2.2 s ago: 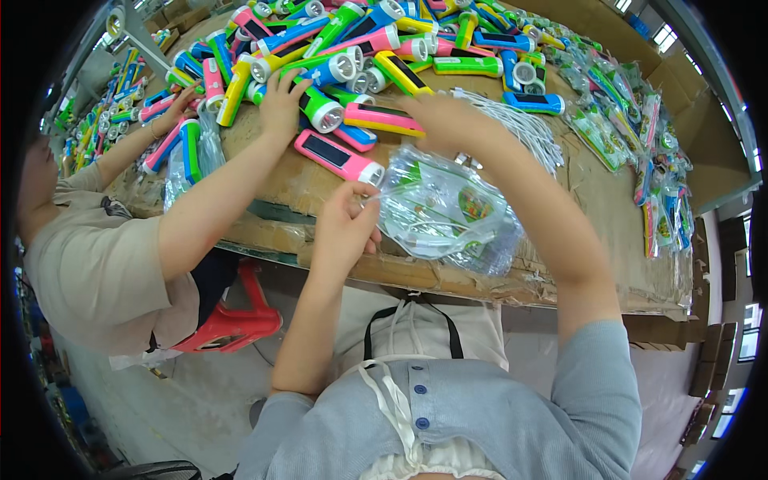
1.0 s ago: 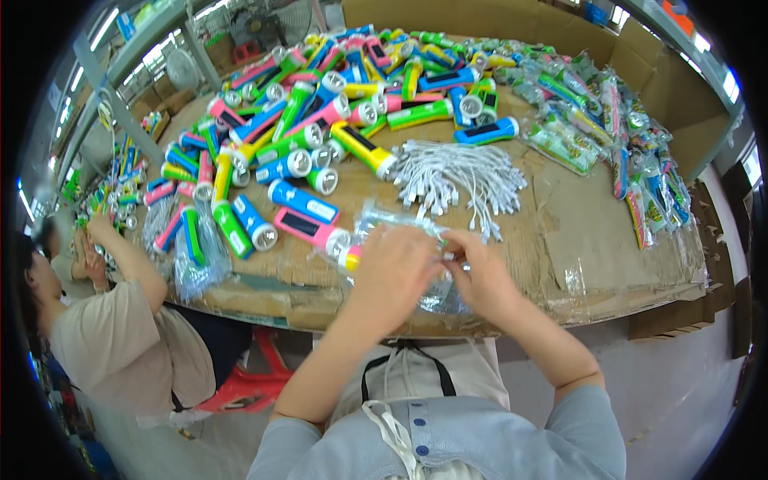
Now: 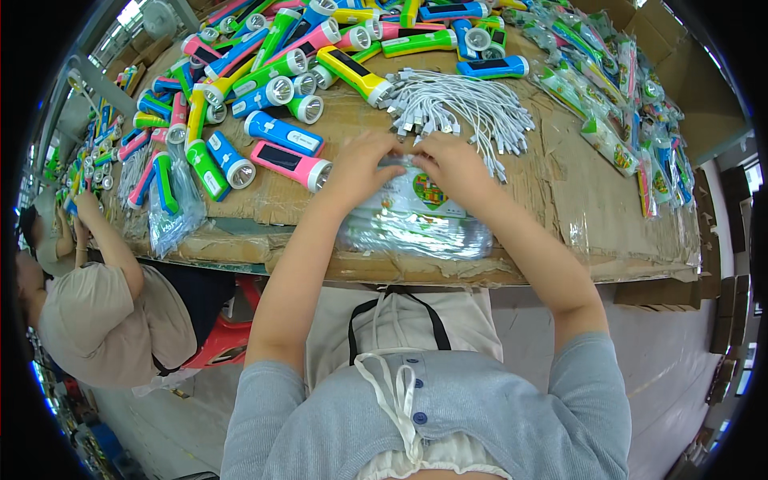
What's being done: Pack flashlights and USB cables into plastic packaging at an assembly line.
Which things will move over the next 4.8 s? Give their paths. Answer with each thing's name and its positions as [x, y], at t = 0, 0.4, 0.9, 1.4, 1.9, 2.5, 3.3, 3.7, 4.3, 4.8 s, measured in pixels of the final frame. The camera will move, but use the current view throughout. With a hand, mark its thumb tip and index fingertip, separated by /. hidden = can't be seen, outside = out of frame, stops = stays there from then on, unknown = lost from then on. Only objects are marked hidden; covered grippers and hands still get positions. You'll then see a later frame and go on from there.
pink and yellow flashlight: [289, 164] [289, 164] [289, 164] [289, 164] [289, 164] [289, 164] [289, 164] [279, 169] [381, 200] [426, 216]
clear printed plastic bag: [414, 190] [415, 194] [420, 201] [412, 190] [424, 197] [428, 207] [391, 194] [406, 221] [394, 216] [427, 220]
white USB cable: hidden hidden hidden hidden hidden [482, 117] [429, 203] [411, 234] hidden hidden
left hand: [400, 170]/[398, 151] [407, 178]/[401, 159] [406, 181]/[399, 174] [407, 178]/[407, 174] [410, 206]/[409, 199] [396, 198]/[380, 181] [354, 169]/[349, 166] [371, 189]/[372, 188] [351, 173]/[348, 163] [399, 191]/[404, 174]
right hand: [421, 159]/[421, 150] [418, 169]/[420, 159] [489, 193]/[490, 183] [426, 174]/[431, 171] [433, 166]/[436, 159] [476, 101]/[482, 99] [440, 190]/[433, 188] [307, 167]/[272, 172] [398, 219]/[396, 176] [475, 211]/[474, 190]

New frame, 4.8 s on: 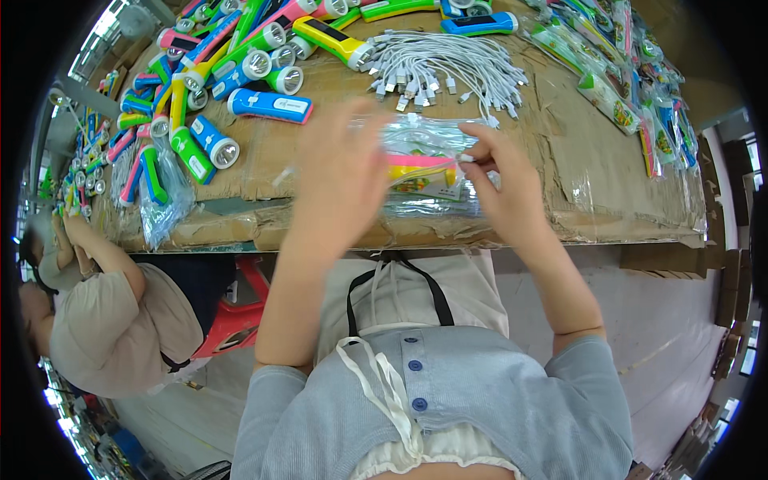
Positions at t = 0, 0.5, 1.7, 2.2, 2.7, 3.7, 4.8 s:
pink and yellow flashlight: [408, 174] [378, 179] [623, 128] stops
clear printed plastic bag: [408, 178] [404, 180] [623, 128] stops
clear printed plastic bag: [414, 138] [414, 138] [404, 166] [401, 163] [396, 158] [386, 164] [367, 157]
white USB cable: hidden hidden hidden hidden hidden [389, 157] [402, 165]
left hand: [382, 153]/[385, 134] [472, 175]/[471, 168] [395, 154]/[392, 146] [397, 151]/[394, 146] [400, 164]/[397, 162] [354, 134]/[357, 132] [347, 135]/[352, 125]
right hand: [467, 169]/[463, 147] [489, 173]/[499, 144] [422, 163]/[427, 153] [418, 151]/[424, 146] [423, 137]/[427, 125] [397, 147]/[390, 139] [473, 185]/[486, 181]

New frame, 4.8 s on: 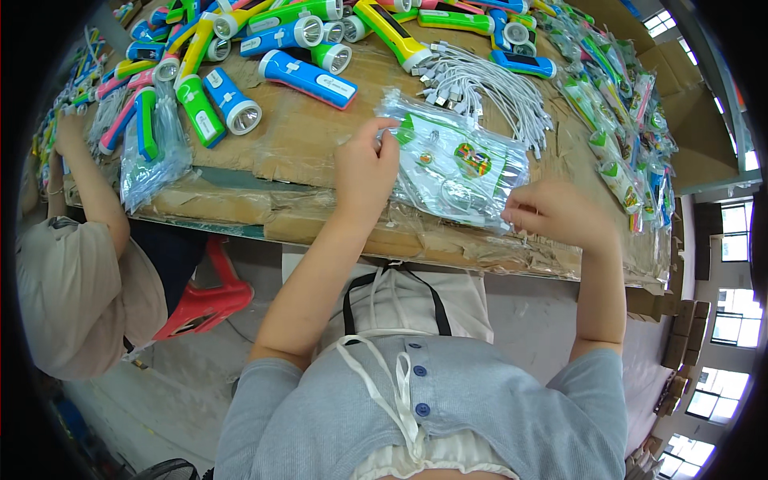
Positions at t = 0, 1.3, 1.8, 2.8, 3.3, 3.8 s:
blue and pink flashlight: [308, 79] [308, 79] [308, 79] [412, 179] [414, 176] [592, 180]
clear printed plastic bag: [446, 170] [439, 165] [453, 172] [412, 184] [435, 186] [596, 181]
left hand: [390, 134]/[394, 125] [401, 134]/[399, 131] [398, 133]/[395, 122] [344, 121]/[340, 114] [467, 203]/[472, 192] [445, 129]/[450, 120]
right hand: [508, 216]/[515, 213] [426, 127]/[426, 124] [327, 79]/[343, 64] [477, 208]/[477, 190] [482, 202]/[501, 182] [619, 191]/[628, 192]

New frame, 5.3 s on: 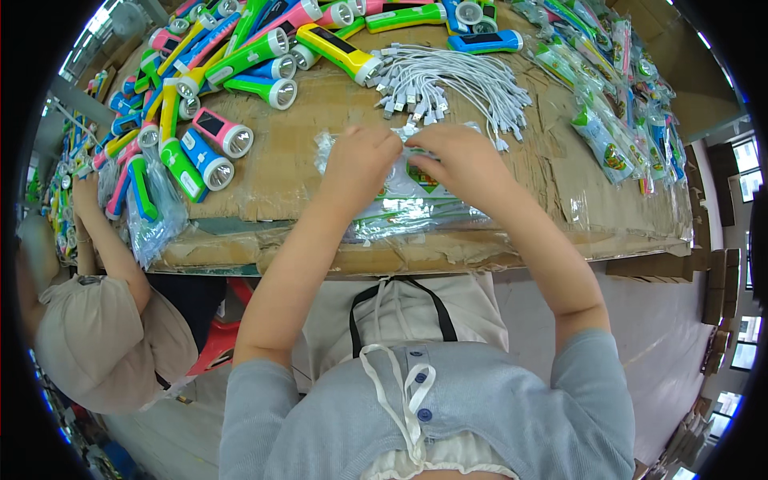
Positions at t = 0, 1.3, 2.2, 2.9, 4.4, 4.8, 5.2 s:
yellow and green flashlight: [338, 53] [338, 53] [338, 53] [363, 52] [398, 212] [553, 178] [602, 153]
clear printed plastic bag: [410, 174] [421, 183] [409, 188] [414, 192] [428, 207] [555, 178] [601, 153]
clear printed plastic bag: hidden hidden hidden hidden [419, 153] [419, 153] [435, 161]
white USB cable: hidden [487, 76] [400, 204] [395, 198] hidden hidden hidden
left hand: [395, 157]/[393, 154] [390, 183]/[369, 172] [358, 159]/[357, 161] [362, 150]/[364, 152] [477, 189]/[483, 177] [385, 145]/[381, 134] [416, 138]/[415, 126]
right hand: [425, 160]/[423, 149] [476, 43]/[477, 44] [419, 150]/[418, 153] [350, 27]/[347, 5] [489, 180]/[500, 158] [592, 180]/[603, 164] [570, 139]/[584, 114]

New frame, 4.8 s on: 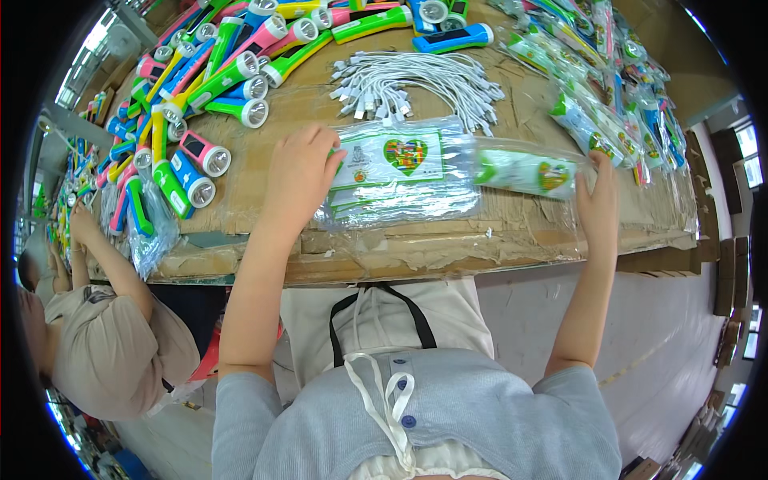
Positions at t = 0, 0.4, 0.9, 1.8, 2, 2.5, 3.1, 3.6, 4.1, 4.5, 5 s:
yellow and green flashlight: [526, 172] [584, 140] [571, 133] stops
pink and blue flashlight: [204, 152] [204, 152] [204, 152] [204, 152] [204, 152] [204, 152] [204, 152] [204, 152] [204, 152] [204, 152] [209, 117]
clear printed plastic bag: [529, 172] [583, 140] [573, 132] stops
clear printed plastic bag: [394, 160] [394, 167] [387, 176] [373, 171] [376, 170] [368, 201] [333, 198] [307, 176] [295, 177] [307, 199] [311, 206]
white USB cable: hidden hidden hidden hidden hidden [425, 87] [407, 237] [342, 174] [322, 180] [325, 213] [331, 216]
left hand: [343, 155]/[338, 145] [379, 145]/[376, 133] [382, 155]/[375, 147] [370, 154]/[370, 146] [364, 156]/[365, 151] [351, 247]/[341, 240] [281, 168]/[282, 166] [270, 181]/[271, 181] [254, 179]/[256, 178] [276, 171]/[275, 167] [278, 170]/[279, 171]
right hand: [573, 171]/[583, 152] [551, 129]/[564, 101] [401, 159]/[400, 147] [385, 146]/[384, 136] [390, 138]/[388, 122] [421, 92]/[419, 83] [379, 193]/[367, 192] [226, 54]/[238, 59] [360, 172]/[359, 167] [229, 163]/[220, 145] [184, 116]/[200, 74]

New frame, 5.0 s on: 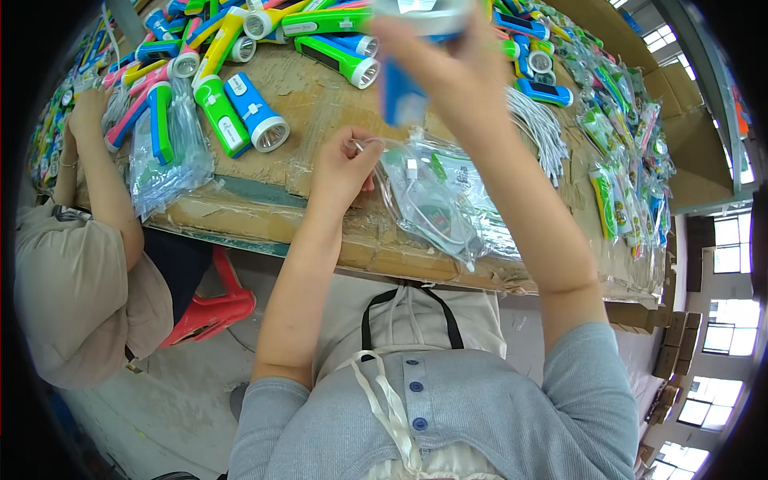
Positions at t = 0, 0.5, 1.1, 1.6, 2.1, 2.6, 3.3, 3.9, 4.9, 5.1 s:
pink and blue flashlight: [414, 60] [449, 182] [501, 193] [570, 217] [608, 180] [604, 177] [604, 177] [604, 177] hidden hidden
clear printed plastic bag: [430, 198] [478, 195] [529, 204] [574, 219] [608, 180] [604, 177] [604, 177] [604, 177] hidden hidden
clear printed plastic bag: hidden hidden hidden [486, 190] [486, 190] [476, 200] [472, 193] [475, 191] [472, 195] [471, 210]
left hand: [377, 144]/[373, 145] [401, 162]/[392, 158] [521, 197]/[523, 182] [447, 160]/[451, 147] [457, 169]/[465, 148] [459, 180]/[462, 171] [456, 174]/[456, 169] [451, 177]/[461, 171] [467, 182]/[467, 177] [454, 273]/[455, 266]
right hand: [385, 36]/[409, 7] [436, 209]/[424, 157] [508, 195]/[523, 172] [592, 222]/[608, 211] [597, 177]/[612, 166] [482, 185]/[493, 174] [478, 179]/[480, 174] [476, 175]/[472, 169] [477, 177]/[476, 162] [480, 172]/[481, 162]

